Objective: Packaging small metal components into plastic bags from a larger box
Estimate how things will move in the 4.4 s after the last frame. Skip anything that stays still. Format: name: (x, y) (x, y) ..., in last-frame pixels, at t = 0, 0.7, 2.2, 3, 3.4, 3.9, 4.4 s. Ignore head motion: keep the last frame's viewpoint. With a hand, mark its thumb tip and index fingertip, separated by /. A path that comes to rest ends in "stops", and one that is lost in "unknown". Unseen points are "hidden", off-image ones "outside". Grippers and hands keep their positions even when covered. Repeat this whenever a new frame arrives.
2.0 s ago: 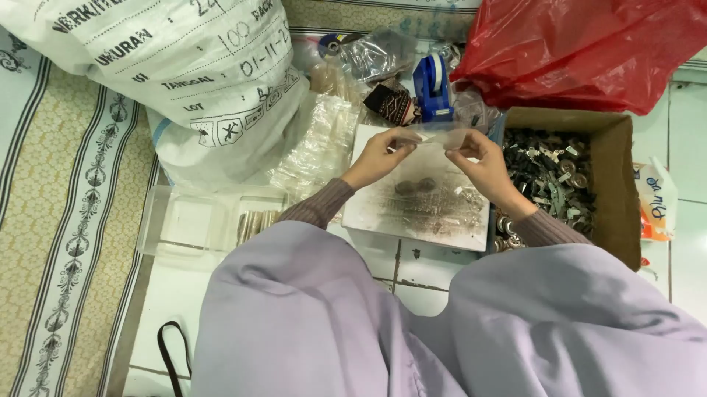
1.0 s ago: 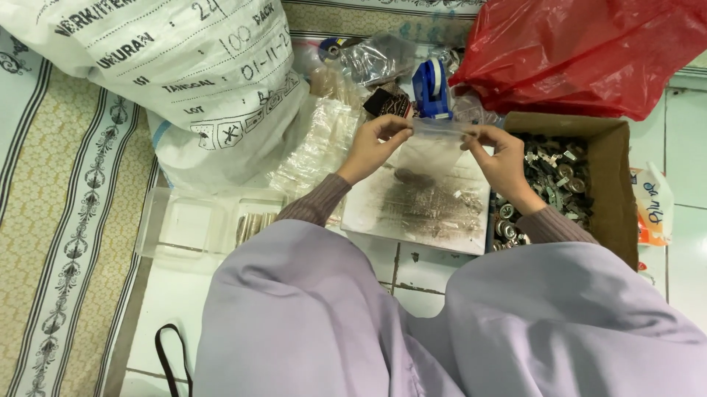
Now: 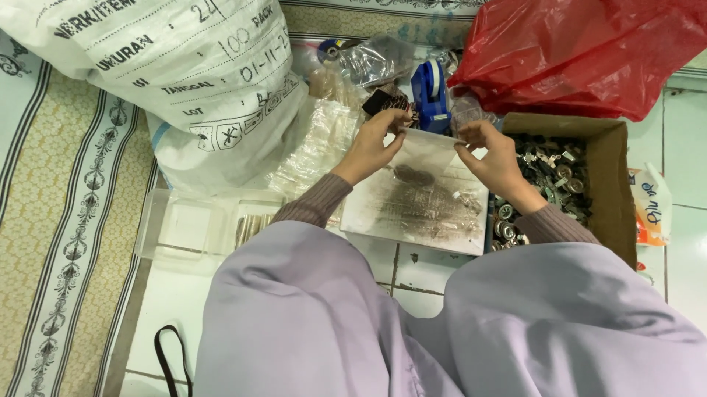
clear plastic bag of metal rings: (423, 162) (425, 166) (427, 167) (414, 198) (413, 189) stops
left hand: (403, 134)/(411, 119) (403, 150)/(403, 149) (414, 156)/(414, 139) (404, 175)/(408, 164) (394, 163)/(396, 157) (404, 174)/(400, 168) (399, 166)/(401, 160)
right hand: (457, 145)/(461, 127) (468, 148)/(454, 147) (455, 161)/(445, 155) (436, 178)/(436, 173) (442, 170)/(437, 166) (432, 179)/(434, 172) (435, 174)/(432, 169)

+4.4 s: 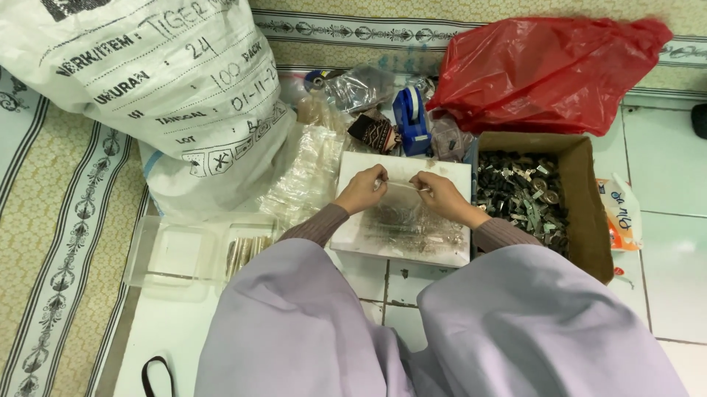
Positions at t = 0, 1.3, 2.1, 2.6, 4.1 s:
clear plastic bag of metal rings: (400, 206) (400, 212) (410, 175) (407, 178) (393, 207)
left hand: (384, 186)/(386, 180) (393, 200)/(391, 194) (405, 160)/(407, 155) (406, 149)/(407, 168) (384, 224)/(375, 199)
right hand: (419, 192)/(416, 187) (413, 209)/(411, 201) (421, 162)/(426, 160) (419, 162)/(417, 152) (359, 222)/(356, 195)

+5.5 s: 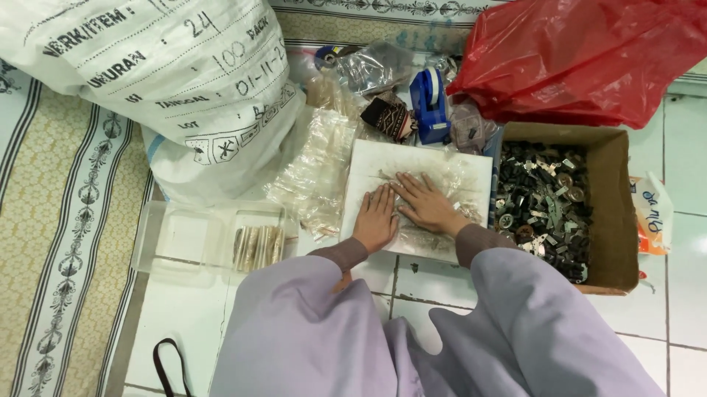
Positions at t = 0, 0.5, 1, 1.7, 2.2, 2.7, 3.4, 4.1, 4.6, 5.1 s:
clear plastic bag of metal rings: (418, 202) (421, 200) (423, 193) (419, 198) (407, 200) (409, 177) stops
left hand: (397, 216)/(394, 191) (399, 216)/(393, 191) (404, 205)/(395, 184) (399, 212)/(397, 204) (411, 195)/(409, 190) (406, 155)/(411, 147) (408, 149)/(412, 140) stops
right hand: (396, 209)/(388, 183) (440, 174)/(442, 150) (451, 153)/(455, 147) (458, 167)/(472, 150) (469, 153)/(474, 146) (454, 142)/(423, 146) (450, 133)/(443, 127) (456, 147)/(459, 143) (453, 148)/(453, 139) (468, 124)/(467, 117)

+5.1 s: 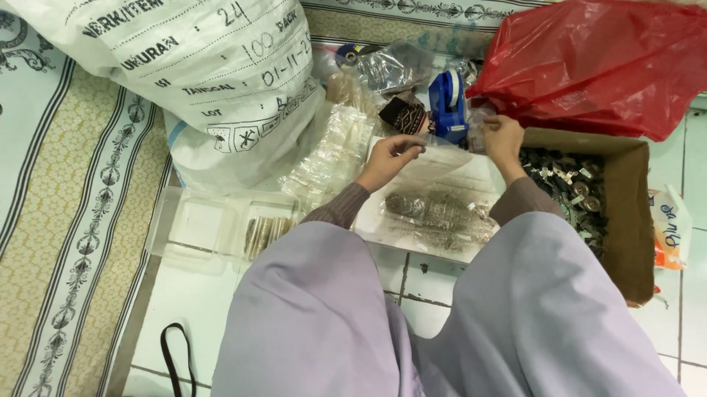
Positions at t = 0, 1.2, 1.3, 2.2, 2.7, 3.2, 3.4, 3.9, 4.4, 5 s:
left hand: (423, 148)/(426, 139) (422, 148)/(426, 139) (422, 149)/(426, 140) (417, 140)/(423, 129) (409, 143)/(417, 145) (418, 146)/(419, 131) (411, 145)/(415, 141) (418, 158)/(419, 152) (410, 149)/(418, 145) (412, 156)/(416, 152)
right hand: (485, 127)/(484, 120) (497, 146)/(500, 150) (497, 145)/(502, 147) (458, 147)/(457, 135) (469, 156)/(455, 158) (458, 157)/(461, 140) (461, 152)/(461, 145) (465, 160)/(457, 155) (460, 158)/(452, 153) (450, 168)/(447, 161)

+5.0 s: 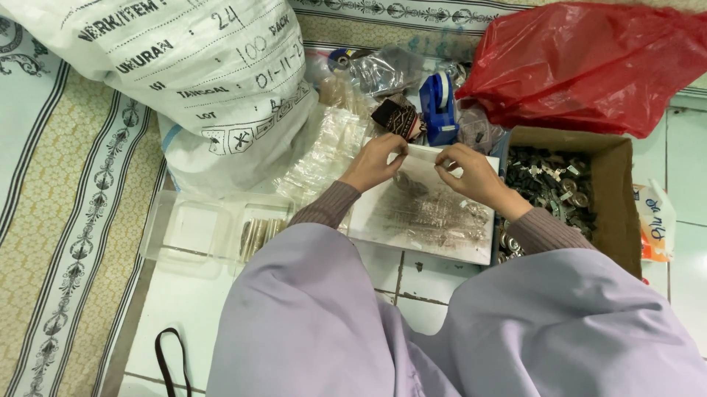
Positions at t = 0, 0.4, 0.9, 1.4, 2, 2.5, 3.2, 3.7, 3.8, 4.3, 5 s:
clear plastic bag of metal rings: (418, 176) (419, 177) (427, 174) (431, 164) (436, 161) (437, 158) (422, 169) (425, 161) (423, 160) (423, 166) (427, 157)
left hand: (402, 157)/(406, 153) (400, 161)/(405, 155) (412, 168)/(414, 161) (412, 151)/(423, 142) (419, 157)/(425, 147) (427, 149)/(427, 131) (416, 128)/(431, 143) (423, 136)/(432, 146) (426, 136)/(432, 146) (417, 139)/(421, 146) (421, 143)/(431, 130)
right hand: (439, 168)/(436, 162) (444, 167)/(436, 164) (445, 170)/(441, 164) (453, 160)/(450, 161) (452, 159)/(451, 137) (449, 144)/(449, 138) (460, 146)/(436, 143) (441, 152)/(438, 132) (444, 150)/(442, 139) (454, 151)/(432, 151) (444, 148)/(439, 140)

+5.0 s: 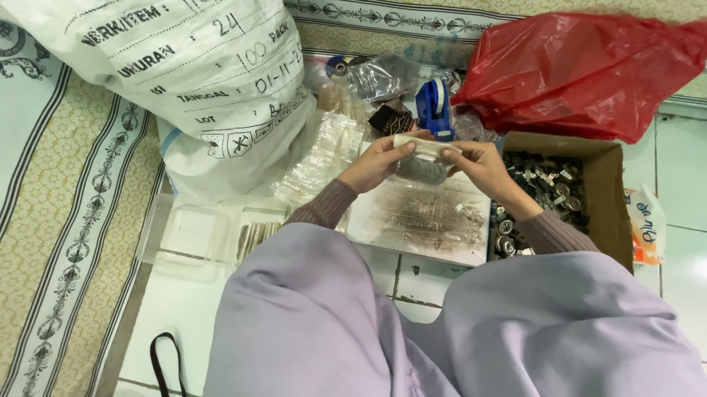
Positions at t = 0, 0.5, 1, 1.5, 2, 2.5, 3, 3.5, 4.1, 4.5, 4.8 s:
clear plastic bag of metal rings: (423, 161) (423, 158) (424, 160) (424, 160) (422, 161) (428, 151) (425, 159) (425, 154) (415, 141) (405, 141) (399, 147)
left hand: (417, 146)/(427, 134) (416, 142)/(423, 126) (433, 164)/(433, 147) (430, 160)/(433, 151) (423, 141)/(428, 135) (413, 135)/(416, 126) (419, 144)/(424, 139) (425, 150)/(425, 138) (412, 138)/(413, 133) (404, 136)/(402, 133) (396, 137)/(395, 137)
right hand: (440, 152)/(435, 144) (443, 146)/(439, 140) (441, 145)/(438, 141) (441, 145)/(437, 141) (436, 150)/(432, 145) (457, 129)/(446, 131) (449, 135)/(442, 133) (436, 147)/(434, 149) (455, 109)/(452, 112) (446, 137)/(448, 132) (439, 135)/(441, 134)

